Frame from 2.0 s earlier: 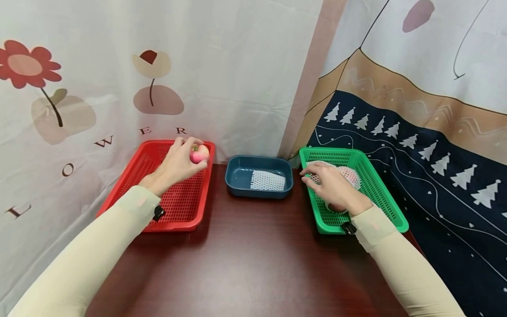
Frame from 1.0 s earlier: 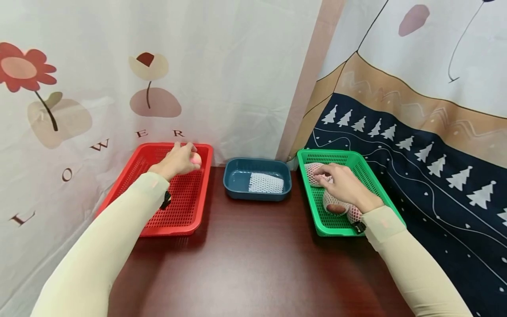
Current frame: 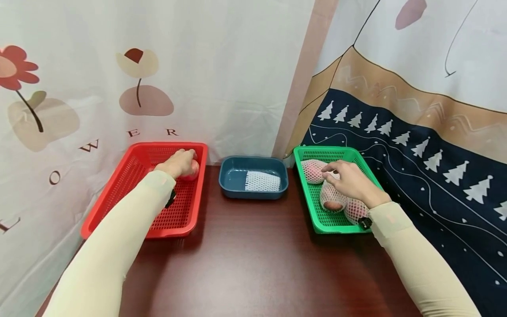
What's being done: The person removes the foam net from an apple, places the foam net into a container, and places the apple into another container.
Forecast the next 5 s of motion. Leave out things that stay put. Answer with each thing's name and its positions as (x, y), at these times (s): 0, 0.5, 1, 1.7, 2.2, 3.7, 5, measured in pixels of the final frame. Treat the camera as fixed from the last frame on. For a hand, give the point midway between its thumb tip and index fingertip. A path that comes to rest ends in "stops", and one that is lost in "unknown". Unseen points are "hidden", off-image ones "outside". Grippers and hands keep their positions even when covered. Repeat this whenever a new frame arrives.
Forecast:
left hand: (186, 163) (185, 157) (192, 159) (215, 175) (234, 188) (286, 203) (314, 207)
right hand: (316, 173) (317, 171) (319, 167) (320, 162) (317, 160) (305, 166) (301, 171)

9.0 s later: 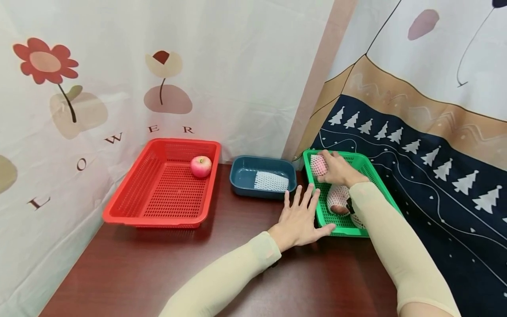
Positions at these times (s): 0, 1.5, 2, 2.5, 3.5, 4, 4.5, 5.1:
red apple: (320, 165) (323, 163) (320, 167) (309, 176) (292, 190) (281, 201) (273, 208) (268, 216)
white foam net: (318, 165) (321, 163) (316, 167) (306, 176) (288, 190) (278, 201) (271, 208) (264, 216)
right hand: (311, 165) (315, 162) (310, 166) (299, 174) (281, 190) (272, 199) (263, 208) (257, 216)

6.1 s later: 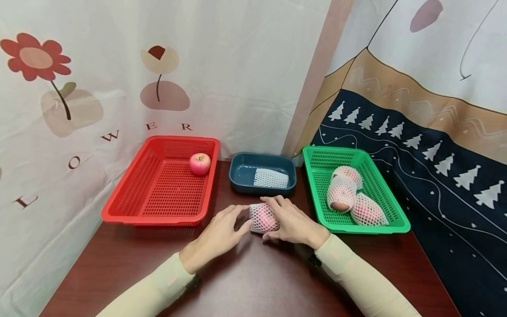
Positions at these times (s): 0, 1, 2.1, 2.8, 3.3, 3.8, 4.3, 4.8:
red apple: (265, 217) (268, 216) (264, 218) (261, 218) (258, 216) (255, 211) (249, 209) (247, 208)
left hand: (243, 215) (240, 216) (253, 215) (255, 218) (256, 219) (254, 214) (248, 211) (246, 209)
right hand: (255, 218) (259, 216) (255, 218) (255, 213) (254, 210) (253, 207) (257, 206) (261, 203)

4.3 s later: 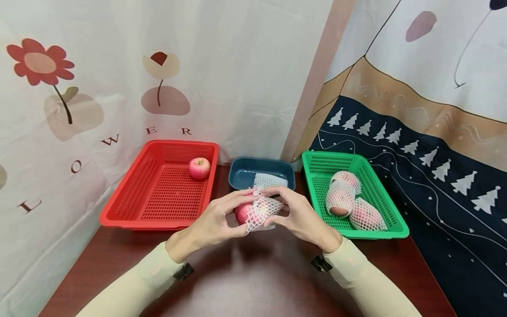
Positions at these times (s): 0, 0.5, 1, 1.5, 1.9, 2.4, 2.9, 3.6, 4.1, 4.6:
white foam net: (263, 212) (262, 211) (262, 210) (265, 215) (268, 215) (273, 215) (276, 211) (277, 196) (276, 180) (272, 172)
right hand: (256, 209) (261, 207) (260, 213) (255, 209) (260, 211) (266, 210) (274, 205) (275, 189) (272, 173) (269, 164)

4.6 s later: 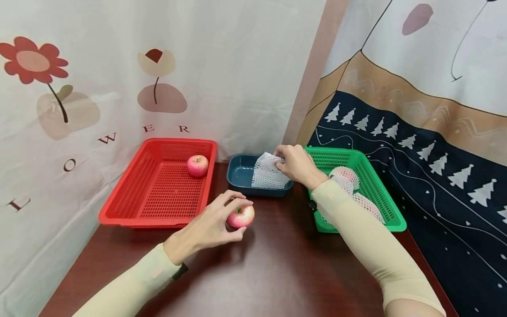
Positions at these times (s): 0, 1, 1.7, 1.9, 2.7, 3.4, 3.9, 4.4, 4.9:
red apple: (241, 215) (242, 215) (242, 216) (242, 215) (242, 210) (231, 199) (224, 190) (215, 181) (203, 171)
left hand: (241, 218) (242, 219) (242, 218) (242, 218) (242, 213) (231, 201) (223, 192) (214, 181) (201, 171)
right hand: (267, 161) (263, 157) (261, 171) (259, 179) (259, 177) (260, 173) (261, 177) (268, 178) (273, 179)

